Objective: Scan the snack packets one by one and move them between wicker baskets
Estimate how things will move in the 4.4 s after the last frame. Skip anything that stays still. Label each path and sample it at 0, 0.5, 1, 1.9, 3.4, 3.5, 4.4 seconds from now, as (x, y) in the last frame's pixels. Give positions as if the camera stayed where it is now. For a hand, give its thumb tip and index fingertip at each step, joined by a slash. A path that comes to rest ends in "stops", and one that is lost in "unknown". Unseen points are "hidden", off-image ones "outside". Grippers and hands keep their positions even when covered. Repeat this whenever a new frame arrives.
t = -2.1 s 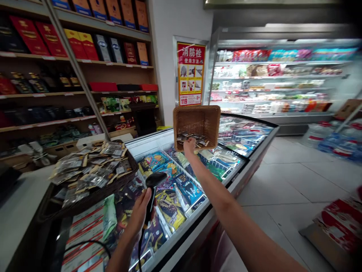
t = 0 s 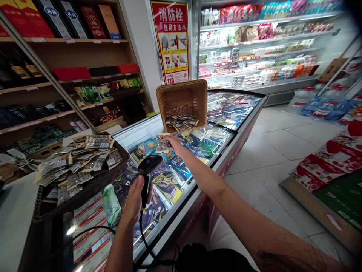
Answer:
black corded barcode scanner: (147, 175) (143, 175) (141, 175) (140, 179) (141, 176) (141, 174) (139, 182)
clear snack packet with gold ends: (163, 143) (173, 132) hidden hidden hidden hidden hidden
clear snack packet with gold ends: hidden hidden hidden (128, 131) (168, 133) (174, 127) hidden
right hand: (162, 137)/(166, 139) (176, 127)/(178, 129) (168, 123)/(169, 121) (128, 132)/(127, 130) (173, 134)/(169, 128) (178, 128)/(176, 121) (104, 148)/(102, 144)

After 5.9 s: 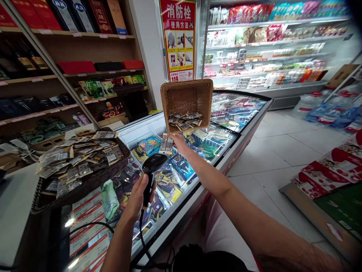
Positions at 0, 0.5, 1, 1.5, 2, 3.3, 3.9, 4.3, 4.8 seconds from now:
black corded barcode scanner: (150, 175) (145, 172) (144, 175) (139, 181) (140, 176) (144, 172) (145, 172) (141, 171) (139, 176)
clear snack packet with gold ends: (167, 144) (176, 129) hidden hidden hidden hidden hidden hidden hidden
clear snack packet with gold ends: hidden hidden hidden (101, 140) (140, 132) (166, 139) (163, 143) (175, 128) hidden
left hand: (149, 173)/(153, 183) (143, 172)/(150, 181) (143, 172)/(148, 182) (137, 173)/(146, 184) (140, 172)/(146, 182) (139, 171)/(149, 181) (143, 172)/(149, 180) (139, 171)/(145, 179) (138, 171)/(144, 182)
right hand: (166, 134)/(168, 137) (180, 121)/(182, 125) unknown

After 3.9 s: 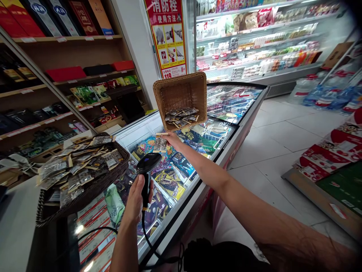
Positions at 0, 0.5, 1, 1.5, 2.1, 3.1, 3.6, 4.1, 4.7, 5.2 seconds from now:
black corded barcode scanner: (146, 173) (141, 173) (140, 178) (138, 183) (140, 177) (150, 175) (147, 173) (144, 174) (129, 181) (133, 180)
clear snack packet with gold ends: (161, 142) (172, 126) hidden hidden hidden hidden hidden hidden hidden hidden
clear snack packet with gold ends: hidden hidden hidden hidden (154, 132) (167, 140) (169, 135) hidden hidden hidden
left hand: (144, 173)/(151, 181) (139, 173)/(147, 180) (138, 173)/(146, 183) (135, 175)/(146, 186) (139, 173)/(147, 183) (145, 175)/(155, 178) (142, 173)/(152, 178) (139, 172)/(149, 178) (126, 175)/(139, 185) (131, 176)/(143, 184)
right hand: (159, 135)/(162, 137) (177, 120)/(178, 119) (152, 122)/(150, 120) (95, 157)/(93, 159) (156, 125)/(160, 129) (164, 130)/(161, 131) (166, 131)/(166, 130) (183, 104)/(186, 101) (118, 144)/(114, 141) (121, 162)/(111, 157)

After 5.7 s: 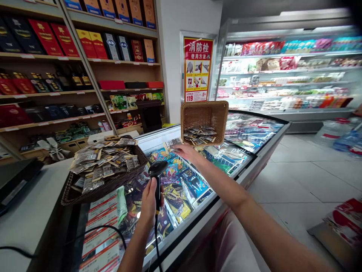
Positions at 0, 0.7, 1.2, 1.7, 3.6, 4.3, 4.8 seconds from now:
black corded barcode scanner: (157, 179) (159, 177) (171, 182) (171, 181) (157, 185) (161, 181) (164, 179)
clear snack packet with gold ends: (173, 144) (179, 151) (185, 150) (186, 152) hidden hidden hidden
clear snack packet with gold ends: hidden hidden hidden hidden (124, 144) (179, 149) (179, 156)
left hand: (156, 177)/(160, 186) (157, 175)/(163, 184) (169, 181)/(170, 194) (169, 181)/(170, 193) (158, 179)/(163, 191) (162, 177)/(163, 188) (163, 177)/(165, 190)
right hand: (171, 146)/(176, 142) (180, 151)/(184, 147) (184, 144)/(186, 144) (183, 145)/(184, 146) (125, 147)/(129, 141) (177, 145)/(179, 146) (175, 162)/(178, 153)

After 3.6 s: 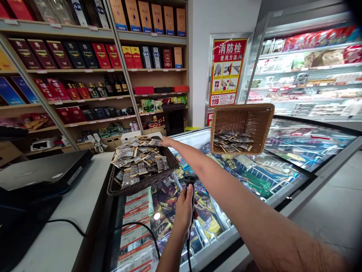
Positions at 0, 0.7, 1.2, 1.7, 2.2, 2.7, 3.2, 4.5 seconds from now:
black corded barcode scanner: (191, 188) (197, 185) (201, 184) (203, 185) (206, 187) (203, 185) (202, 184) (187, 178)
clear snack packet with gold ends: (155, 142) (211, 153) (210, 160) (218, 153) (214, 154) (224, 148) hidden hidden
left hand: (193, 183)/(195, 196) (199, 181)/(197, 193) (203, 182)/(201, 196) (204, 184)/(202, 197) (208, 186)/(205, 200) (206, 185)/(203, 198) (205, 183)/(202, 196) (189, 181)/(191, 189)
right hand: (156, 145)/(159, 140) (209, 148)/(211, 150) (205, 166)/(208, 157) (217, 147)/(216, 150) (213, 151)/(213, 154) (223, 148)/(225, 145) unknown

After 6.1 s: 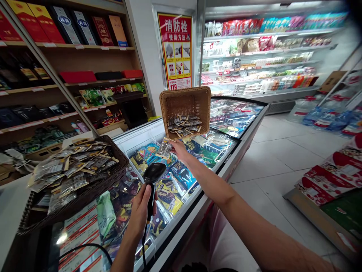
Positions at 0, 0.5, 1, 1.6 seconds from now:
black corded barcode scanner: (152, 183) (150, 184) (145, 185) (139, 193)
left hand: (152, 185)/(155, 196) (149, 184)/(153, 197) (145, 183)/(150, 195) (140, 184)/(147, 196)
right hand: (167, 140)/(171, 142) (182, 109)/(182, 111) (171, 127)/(169, 125) (88, 172)/(94, 160)

